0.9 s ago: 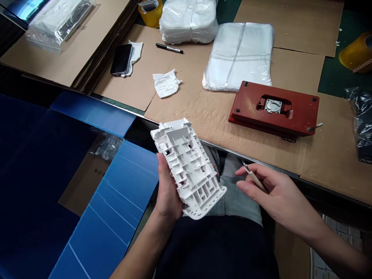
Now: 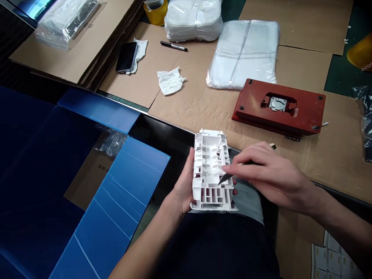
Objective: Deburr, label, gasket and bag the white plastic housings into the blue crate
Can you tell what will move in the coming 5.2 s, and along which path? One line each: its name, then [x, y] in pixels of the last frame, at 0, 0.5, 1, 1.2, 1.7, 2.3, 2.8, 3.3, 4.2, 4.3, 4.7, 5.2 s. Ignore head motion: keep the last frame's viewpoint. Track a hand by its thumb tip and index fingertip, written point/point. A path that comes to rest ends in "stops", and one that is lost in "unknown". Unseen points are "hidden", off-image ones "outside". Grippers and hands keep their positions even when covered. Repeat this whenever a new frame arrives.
white plastic housing: [212, 170] [215, 175] [216, 176] [213, 172] [192, 160] [165, 152] [157, 152] stops
cream-handled craft knife: [245, 164] [227, 177] [231, 177] [235, 171] [243, 155] [237, 170] [235, 169] [235, 168] [235, 171] [234, 172] stops
left hand: [196, 149]/[230, 160] [202, 151]/[234, 159] [204, 152]/[232, 159] [198, 154]/[224, 154] [195, 158]/[198, 149] [190, 157]/[169, 138] [188, 164]/[162, 138] [188, 165]/[163, 140] [187, 162]/[163, 141] stops
right hand: [244, 175]/[226, 173] [228, 235]/[207, 206] [229, 232]/[212, 205] [230, 209]/[213, 192] [233, 155]/[224, 153] [221, 172]/[221, 152] [218, 173]/[222, 154] [217, 172]/[224, 152] [218, 174]/[223, 156] [216, 176]/[223, 156] [211, 181]/[223, 156] [210, 181]/[220, 158]

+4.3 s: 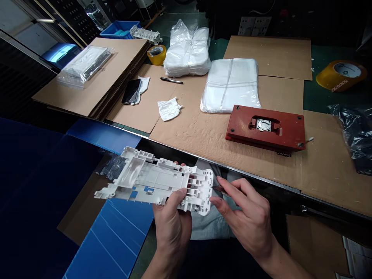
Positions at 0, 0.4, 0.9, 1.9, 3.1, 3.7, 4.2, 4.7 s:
white plastic housing: [158, 181] [158, 181] [158, 181] [157, 172] hidden [213, 232] [217, 220] [219, 212]
cream-handled craft knife: [230, 195] [230, 195] [229, 197] [241, 197] [259, 164] [257, 173] [276, 168] [354, 170]
left hand: [186, 187]/[164, 168] [186, 189]/[164, 168] [185, 187]/[164, 168] [179, 178]/[161, 159] unknown
right hand: [213, 200]/[219, 179] [209, 206]/[218, 179] [208, 205]/[217, 181] [228, 197]/[232, 200] [243, 207]/[229, 181] [243, 207]/[234, 185] [263, 168]/[258, 165] [339, 167]/[340, 163]

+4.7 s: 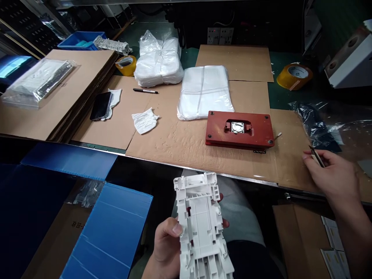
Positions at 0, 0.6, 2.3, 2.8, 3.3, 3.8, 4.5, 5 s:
white plastic housing: [201, 229] [224, 222] hidden hidden [222, 211] [209, 220] [210, 233] [212, 250]
grey label with yellow marks: hidden hidden hidden [345, 255] [338, 247] [214, 206] [211, 223] [211, 244]
left hand: [182, 236]/[217, 199] [211, 234]/[238, 200] unknown
right hand: [305, 158]/[305, 155] [325, 169]/[325, 153] [288, 203]/[280, 205] [329, 247]/[337, 248] [326, 237]/[325, 235] [216, 216]/[218, 198] [215, 226]/[209, 211] [218, 259]/[215, 231]

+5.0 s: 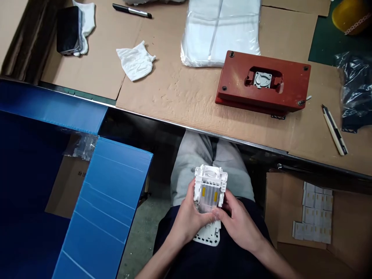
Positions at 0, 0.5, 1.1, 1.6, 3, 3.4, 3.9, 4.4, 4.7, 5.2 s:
white plastic housing: [209, 201] [209, 207] [207, 206] [204, 206] [208, 167] [208, 172] [218, 193] [207, 189] [206, 186] [202, 173]
grey label with yellow marks: [209, 197] [209, 203] [207, 202] [205, 200] [200, 170] [201, 175] [214, 189] [207, 184] [201, 173] hidden
dark square gasket: [278, 117] [278, 117] [278, 117] [278, 117] [278, 117] [268, 122] [229, 158] [216, 172] [206, 183] [208, 184]
left hand: [220, 211]/[204, 177] [223, 220]/[209, 185] [221, 220]/[209, 189] [217, 197]/[205, 179] [213, 161]/[200, 148] [216, 163]/[203, 148] [234, 207]/[214, 146] [222, 173]/[205, 158] [214, 168]/[201, 152] [212, 169]/[200, 154]
right hand: [214, 208]/[213, 187] [217, 214]/[213, 191] [217, 215]/[212, 193] [214, 209]/[210, 188] [296, 113]/[289, 111] [278, 131]/[273, 126] [231, 170]/[229, 165] [257, 166]/[258, 157] [220, 199]/[207, 188] [220, 183]/[221, 190]

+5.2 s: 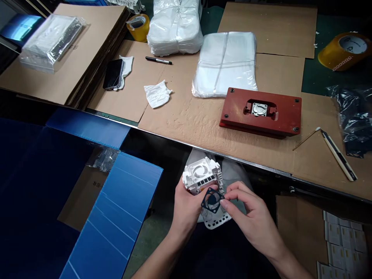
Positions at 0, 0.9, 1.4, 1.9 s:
dark square gasket: [212, 201] [208, 192] stops
left hand: [215, 187]/[205, 172] [212, 194]/[205, 189] [213, 195]/[205, 187] [213, 195]/[205, 191]
right hand: [222, 200]/[223, 208] [219, 195]/[220, 207] [218, 194]/[219, 206] [217, 193]/[218, 203]

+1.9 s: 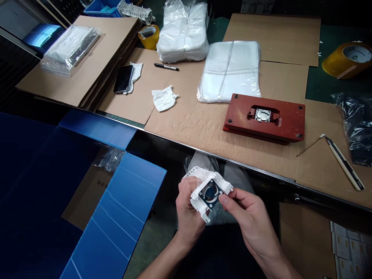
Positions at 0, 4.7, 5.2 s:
white plastic housing: [206, 192] [183, 176] [180, 185]
left hand: [216, 198]/[208, 193] [167, 176]/[179, 153] unknown
right hand: [220, 195]/[220, 205] [214, 91]/[214, 95] [205, 85]/[209, 87]

